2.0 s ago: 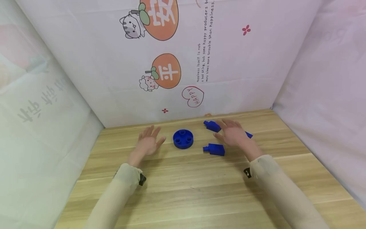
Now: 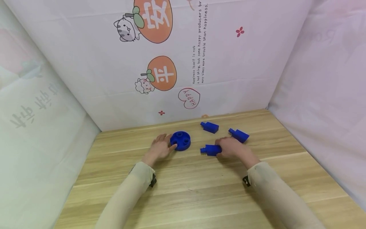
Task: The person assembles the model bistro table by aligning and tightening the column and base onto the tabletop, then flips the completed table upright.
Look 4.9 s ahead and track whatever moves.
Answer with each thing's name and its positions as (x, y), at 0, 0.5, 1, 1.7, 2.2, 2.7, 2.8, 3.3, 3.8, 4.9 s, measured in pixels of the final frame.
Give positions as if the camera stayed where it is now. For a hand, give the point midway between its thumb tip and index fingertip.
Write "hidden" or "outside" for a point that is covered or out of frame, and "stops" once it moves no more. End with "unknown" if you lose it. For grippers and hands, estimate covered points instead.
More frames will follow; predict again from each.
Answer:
blue model table leg: (212, 150) (206, 148) (203, 144) (191, 134) (188, 135) (186, 135) (186, 135) (184, 135) (185, 133) (188, 136)
right hand: (220, 151) (213, 147) (207, 142) (193, 134) (190, 135) stops

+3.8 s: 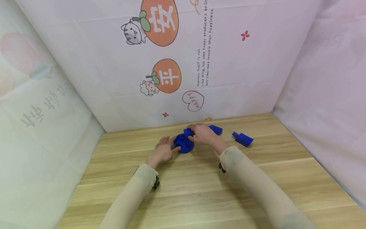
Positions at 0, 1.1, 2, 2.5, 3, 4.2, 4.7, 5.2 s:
right hand: (191, 133) (192, 136) (189, 138) (190, 136) (190, 135) (195, 137) (194, 138) (203, 137)

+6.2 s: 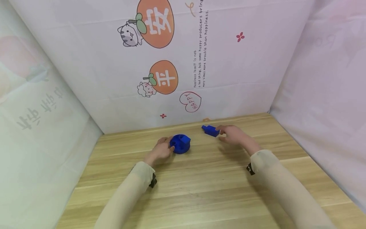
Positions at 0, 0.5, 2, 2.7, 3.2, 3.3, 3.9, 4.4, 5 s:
blue model table leg: (185, 142) (183, 143) (180, 143) (176, 142) (174, 141) stops
blue model table leg: (238, 138) (238, 138) (238, 138) (236, 135) (238, 138) (238, 139) (239, 138) (238, 138) (224, 129)
right hand: (221, 134) (225, 134) (232, 134) (234, 134) (238, 134) (239, 135) (245, 140) (247, 142) (230, 129)

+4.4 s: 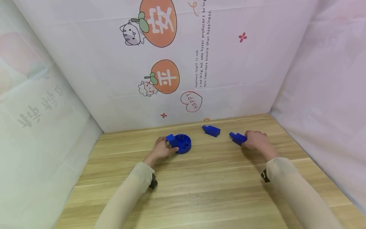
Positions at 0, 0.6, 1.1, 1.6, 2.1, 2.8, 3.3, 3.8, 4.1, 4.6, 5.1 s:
blue model table leg: (239, 139) (225, 129) (213, 129) (205, 132) (197, 135) (191, 136) (188, 136) (187, 137) (187, 137) (189, 140) (184, 139)
right hand: (247, 142) (231, 129) (217, 127) (208, 129) (201, 134) (193, 136) (188, 133) (191, 134) (190, 135) (192, 139) (186, 139)

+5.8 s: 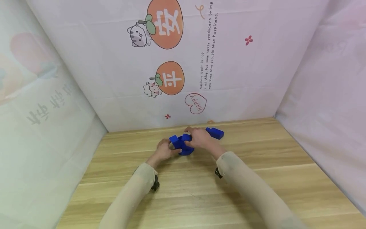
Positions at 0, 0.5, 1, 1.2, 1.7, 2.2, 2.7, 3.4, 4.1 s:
right hand: (188, 137) (193, 137) (194, 139) (193, 139) (194, 142) (197, 141) (209, 137) (214, 134) (215, 134)

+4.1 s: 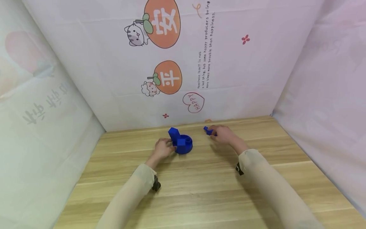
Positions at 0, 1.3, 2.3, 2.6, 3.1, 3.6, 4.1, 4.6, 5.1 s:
blue model table leg: (181, 144) (174, 142) stops
blue model table leg: (210, 132) (210, 132) (213, 131) (213, 131) (212, 130) (207, 130) (204, 132) (198, 134) (192, 135)
right hand: (213, 133) (214, 133) (221, 133) (222, 134) (218, 130) (213, 128) (208, 128) (203, 131) (194, 133)

